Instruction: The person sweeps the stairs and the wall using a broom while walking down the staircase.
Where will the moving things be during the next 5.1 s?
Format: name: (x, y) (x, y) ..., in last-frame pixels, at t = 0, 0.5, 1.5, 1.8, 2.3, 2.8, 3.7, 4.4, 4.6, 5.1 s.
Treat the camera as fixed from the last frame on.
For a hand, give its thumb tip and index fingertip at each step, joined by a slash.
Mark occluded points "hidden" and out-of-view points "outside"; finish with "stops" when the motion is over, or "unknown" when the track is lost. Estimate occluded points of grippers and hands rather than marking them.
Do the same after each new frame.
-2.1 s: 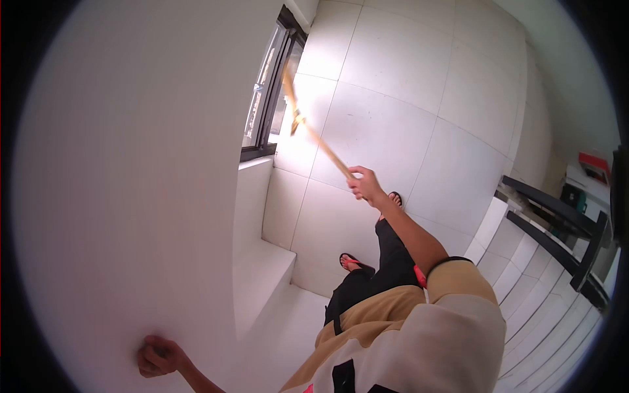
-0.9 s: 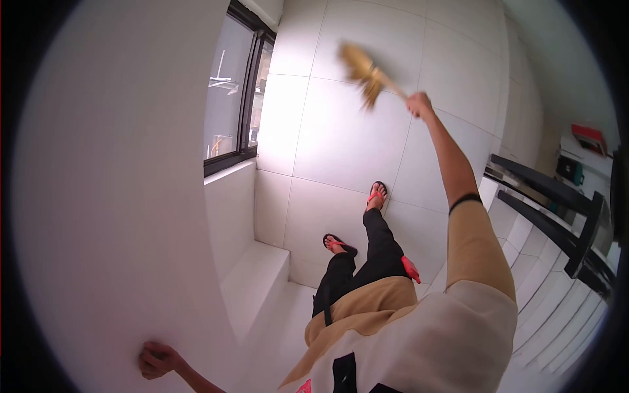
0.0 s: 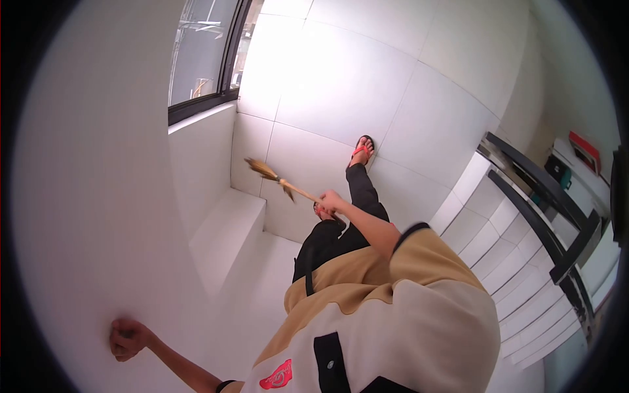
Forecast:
straw broom with wooden handle: (287, 186) (488, 18) (404, 97) (516, 58) (496, 139) (441, 122) (535, 97) (529, 39) (539, 20) outside
left hand: (110, 320)/(116, 325) (111, 322)/(118, 328) (112, 322)/(116, 328) (183, 250)/(175, 233) (436, 171)/(430, 157) (433, 103)/(429, 101) (514, 107)/(512, 106) (503, 45)/(500, 43) (502, 20)/(496, 16) (348, 19)/(348, 20)
right hand: (323, 205)/(322, 203) (480, 65)/(477, 66) (436, 132)/(435, 132) (449, 125)/(459, 124) (592, 237)/(600, 243) (582, 227)/(584, 234) (577, 230)/(580, 237) (579, 231)/(583, 237) (580, 230)/(584, 235) (577, 243)/(571, 243)

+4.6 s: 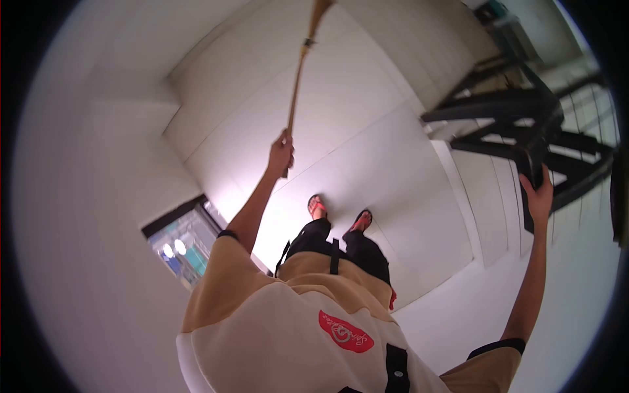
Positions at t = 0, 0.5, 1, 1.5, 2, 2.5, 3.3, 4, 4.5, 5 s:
straw broom with wooden handle: (301, 65) (236, 230) (331, 11) (221, 162) (205, 192) (165, 115) (145, 126) (161, 110) (150, 124) (153, 122)
left hand: (292, 139)/(290, 133) (260, 230)/(260, 232) (317, 47)/(317, 51) (236, 204)/(238, 209) (212, 183)/(211, 186) (170, 154)/(175, 154) (154, 141)/(155, 144) (155, 132)/(155, 136) (150, 138)/(150, 138) (148, 137)/(147, 137)
right hand: (525, 176)/(539, 162) (542, 168)/(541, 164) (547, 186)/(546, 187) (551, 169)/(553, 161) (548, 170)/(560, 163) (532, 148)/(549, 153) (513, 135)/(539, 148) (519, 146)/(543, 155) stops

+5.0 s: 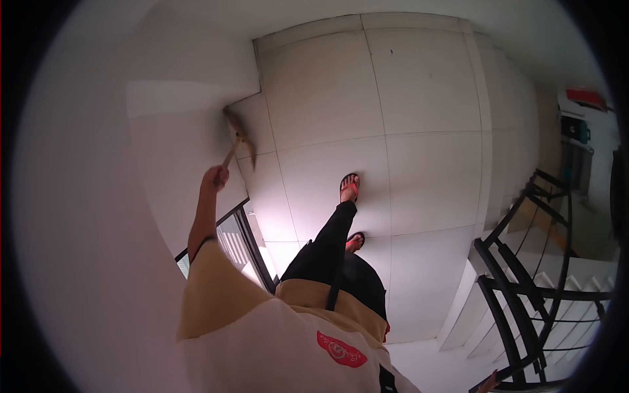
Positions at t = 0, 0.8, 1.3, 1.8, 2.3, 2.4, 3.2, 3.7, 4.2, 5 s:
straw broom with wooden handle: (234, 147) (329, 120) (272, 153) (357, 59) (309, 162) (359, 145) (465, 116) (591, 177) (585, 194) (535, 113)
left hand: (222, 167)/(222, 170) (282, 181)/(284, 190) (281, 182)/(282, 193) (303, 134)/(307, 138) (324, 165)/(324, 167) (377, 151)/(378, 154) (469, 157)/(471, 164) (568, 205)/(567, 196) unknown
right hand: (494, 368)/(501, 374) (496, 368)/(501, 376) (495, 368)/(499, 379) (504, 372)/(502, 374) (508, 367)/(503, 373) (507, 369)/(503, 375) (507, 372)/(503, 380) (541, 326)/(542, 327) (553, 231)/(551, 226) (517, 137)/(516, 136)

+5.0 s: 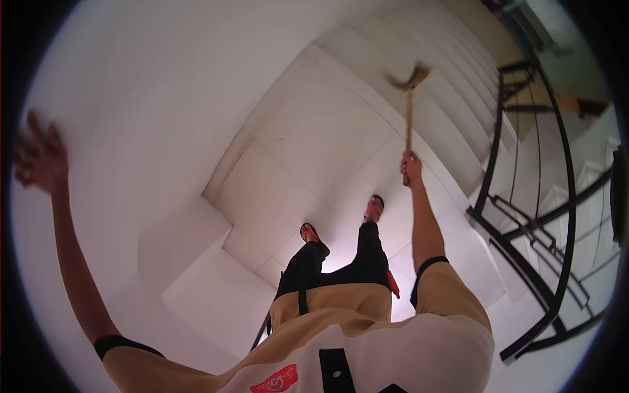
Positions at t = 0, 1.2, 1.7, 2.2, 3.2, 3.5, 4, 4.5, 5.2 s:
straw broom with wooden handle: (410, 106) hidden (207, 204) (313, 83) (378, 62) (302, 129) (470, 83) (426, 228) (495, 112)

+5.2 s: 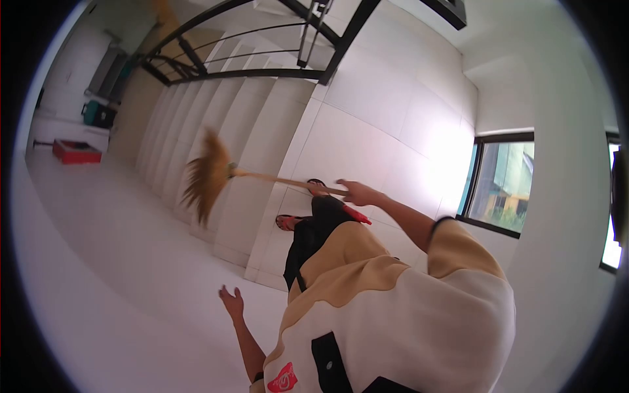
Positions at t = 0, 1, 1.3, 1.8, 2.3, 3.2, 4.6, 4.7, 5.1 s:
straw broom with wooden handle: (251, 175) (367, 114) (435, 189) (444, 142) (400, 78) (330, 115) (363, 104) (322, 112) (253, 108)
left hand: (235, 290)/(221, 286) outside outside outside outside (244, 182)/(235, 176) (290, 193)/(285, 195) (295, 189)/(290, 192) (290, 206)/(281, 209)
right hand: (343, 201)/(337, 185) (407, 170)/(403, 167) (420, 211)/(419, 214) (430, 142)/(430, 142) (402, 108)/(401, 105) (335, 148)/(336, 147) (370, 135)/(369, 135) (351, 137)/(349, 140) (307, 122)/(301, 118)

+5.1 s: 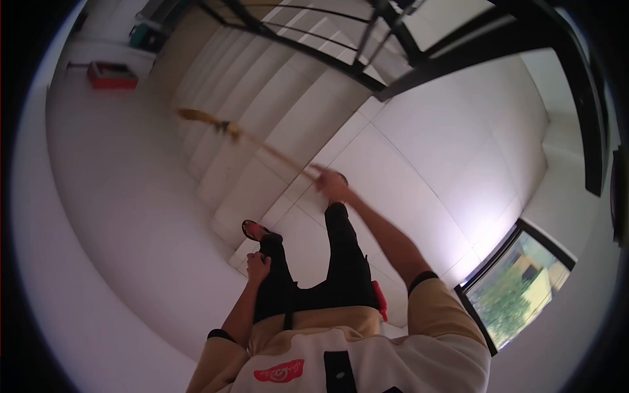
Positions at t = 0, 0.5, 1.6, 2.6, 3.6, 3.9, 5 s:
straw broom with wooden handle: (251, 140) (292, 145) (140, 183) (177, 223) (182, 173) (206, 237) (205, 135)
left hand: (269, 259)/(261, 256) (259, 277)/(250, 279) (245, 285)/(241, 286) (243, 284)/(240, 287) (241, 283)/(238, 286) (240, 283)/(237, 285) (206, 254)/(205, 257)
right hand: (317, 182)/(313, 170) (306, 183)/(307, 180) (166, 199)/(170, 194) (202, 242)/(203, 246) (223, 226)/(224, 218) (217, 246)/(218, 246) (234, 180)/(233, 167)

